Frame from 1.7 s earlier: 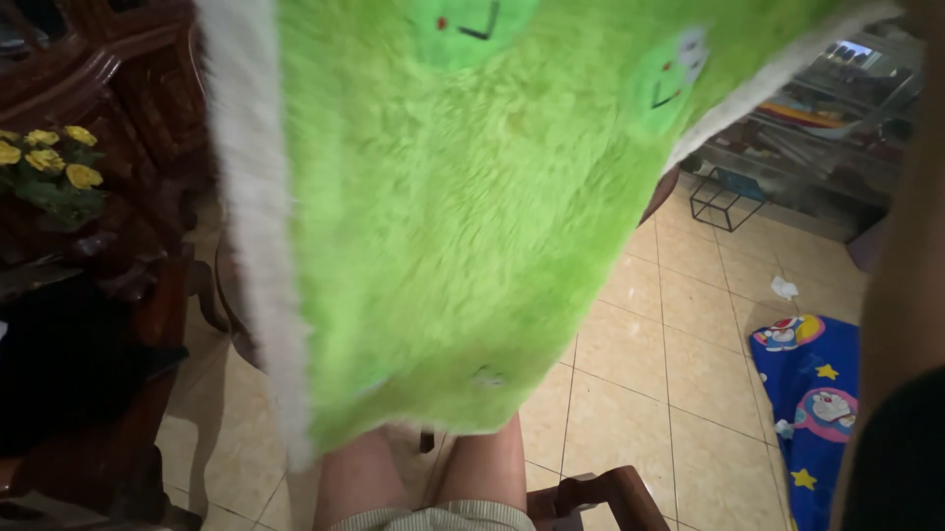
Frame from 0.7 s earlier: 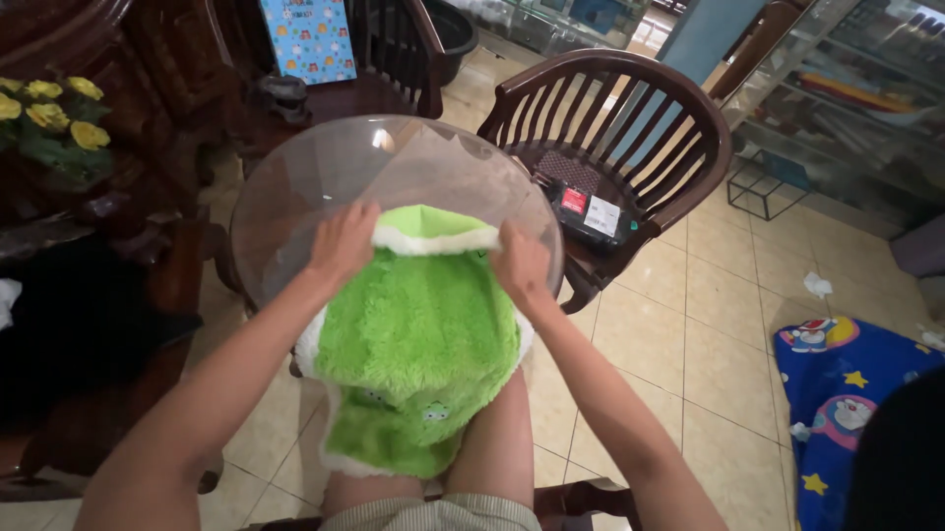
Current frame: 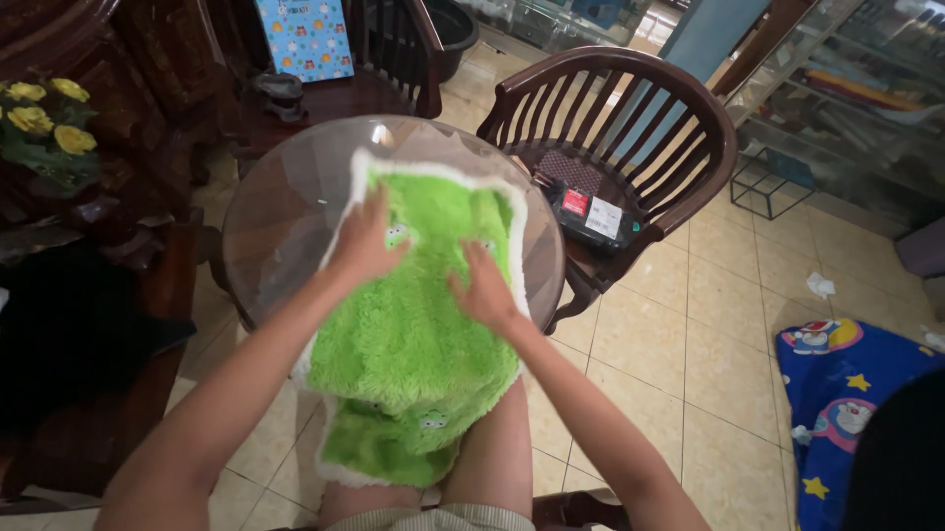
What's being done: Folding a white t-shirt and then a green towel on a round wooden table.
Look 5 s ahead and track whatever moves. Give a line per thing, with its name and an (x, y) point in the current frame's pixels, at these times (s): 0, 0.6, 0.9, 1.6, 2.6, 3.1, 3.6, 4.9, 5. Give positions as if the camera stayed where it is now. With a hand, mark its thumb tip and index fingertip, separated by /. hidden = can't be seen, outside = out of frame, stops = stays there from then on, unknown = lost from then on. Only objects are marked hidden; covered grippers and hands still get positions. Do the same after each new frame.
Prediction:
green fluffy towel with white border: (416, 327) (420, 321) (415, 321) (411, 291) (408, 281) (400, 279) (401, 283) (394, 267) (392, 260)
left hand: (412, 236)/(378, 181) (411, 269)/(402, 232) (412, 295)/(391, 255) (413, 256)/(396, 215) (401, 280)/(365, 243) (392, 256)/(372, 225) (395, 285)/(350, 254) (350, 261)/(323, 226) (345, 257)/(322, 220)
right hand: (451, 269)/(473, 232) (428, 289)/(449, 249) (431, 298)/(457, 259) (429, 264)/(455, 231) (442, 236)/(461, 207) (459, 241)/(496, 224) (459, 245)/(470, 216) (472, 258)/(489, 227) (470, 254)/(488, 225)

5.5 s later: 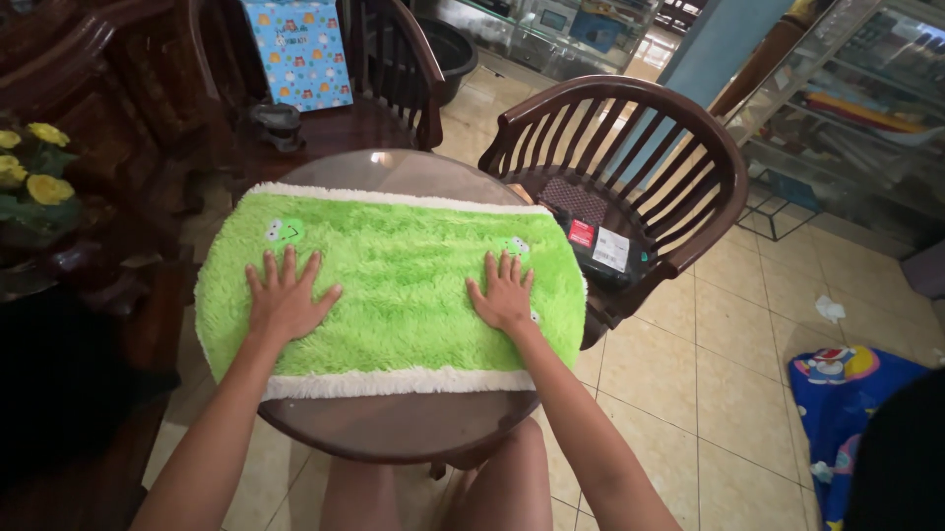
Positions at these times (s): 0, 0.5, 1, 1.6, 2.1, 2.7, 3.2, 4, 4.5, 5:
left hand: (336, 288)/(314, 252) (336, 270)/(313, 233) (385, 289)/(362, 246) (393, 315)/(377, 272) (340, 301)/(312, 264) (318, 299)/(283, 263) (515, 285)/(510, 244) (550, 259)/(542, 229) (438, 242)/(421, 219) (294, 270)/(264, 242)
right hand: (468, 281)/(492, 251) (463, 265)/(487, 235) (436, 291)/(464, 252) (435, 321)/(463, 276) (522, 300)/(552, 276) (531, 322)/(561, 298) (490, 341)/(527, 311) (491, 331)/(524, 297) (526, 294)/(559, 285) (450, 300)/(479, 278)

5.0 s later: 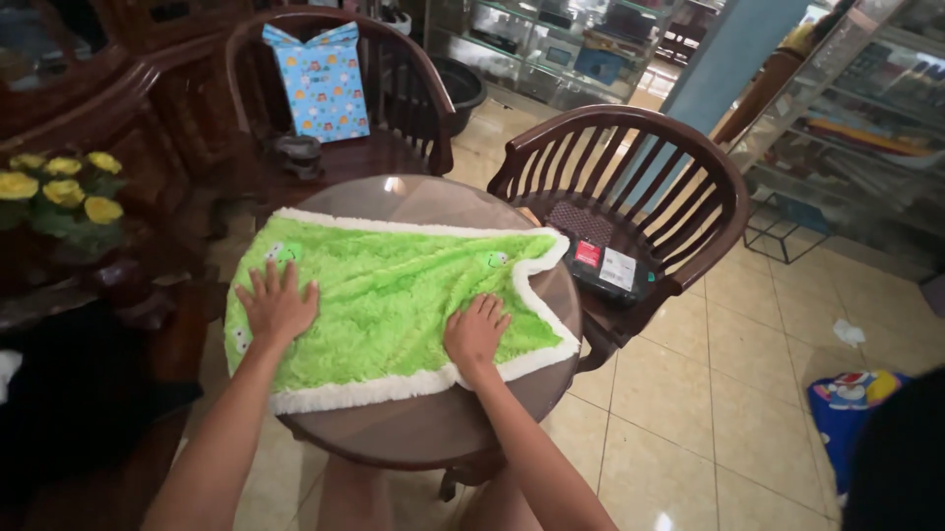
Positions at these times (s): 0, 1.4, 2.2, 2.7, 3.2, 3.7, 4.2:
green fluffy towel with white border: (391, 307) (389, 302) (401, 274) (410, 263) (402, 265) (400, 273) (389, 271)
left hand: (314, 284)/(288, 258) (353, 266)/(334, 235) (453, 246)/(433, 219) (428, 271)/(396, 238) (407, 305)/(376, 270) (386, 310)/(358, 271) (360, 319)/(330, 285)
right hand: (457, 313)/(485, 293) (477, 277)/(499, 251) (499, 340)/(503, 319) (497, 342)/(500, 325) (483, 343)/(488, 321) (430, 322)/(438, 288) (411, 331)/(418, 302)

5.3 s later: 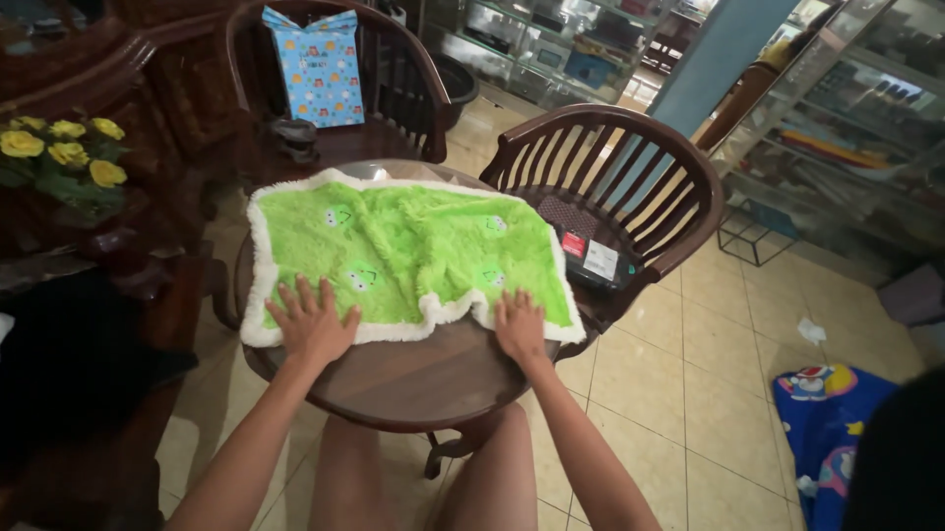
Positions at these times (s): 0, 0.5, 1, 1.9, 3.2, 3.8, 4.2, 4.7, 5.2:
green fluffy towel with white border: (413, 258) (411, 262) (402, 260) (396, 256) (399, 256) (400, 259) (401, 268) stops
left hand: (355, 309)/(320, 276) (355, 309)/(320, 278) (331, 313)/(294, 281) (325, 255)/(302, 224) (392, 271)/(381, 238) (335, 291)/(303, 261) (330, 306)/(301, 273) (376, 303)/(346, 268) (378, 301)/(350, 261)
right hand: (497, 305)/(507, 288) (508, 311)/(521, 289) (421, 340)/(425, 299) (414, 340)/(413, 307) (372, 353)/(366, 329) (377, 343)/(381, 310) (368, 366)/(377, 327) (452, 303)/(481, 265) (460, 318)/(491, 283)

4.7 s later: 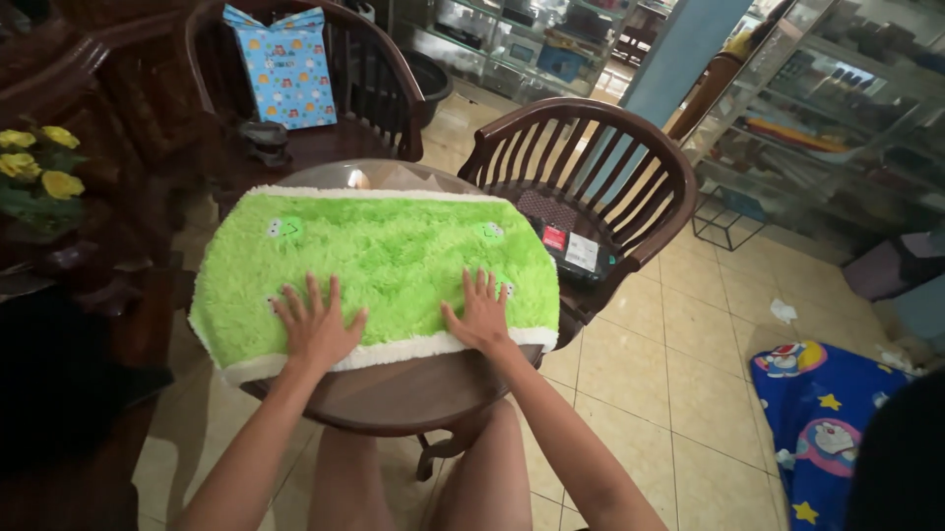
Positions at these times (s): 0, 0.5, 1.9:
left hand: (363, 309)/(330, 273) (365, 307)/(335, 267) (310, 275)/(287, 243)
right hand: (441, 305)/(469, 266) (449, 320)/(480, 284) (507, 287)/(530, 263)

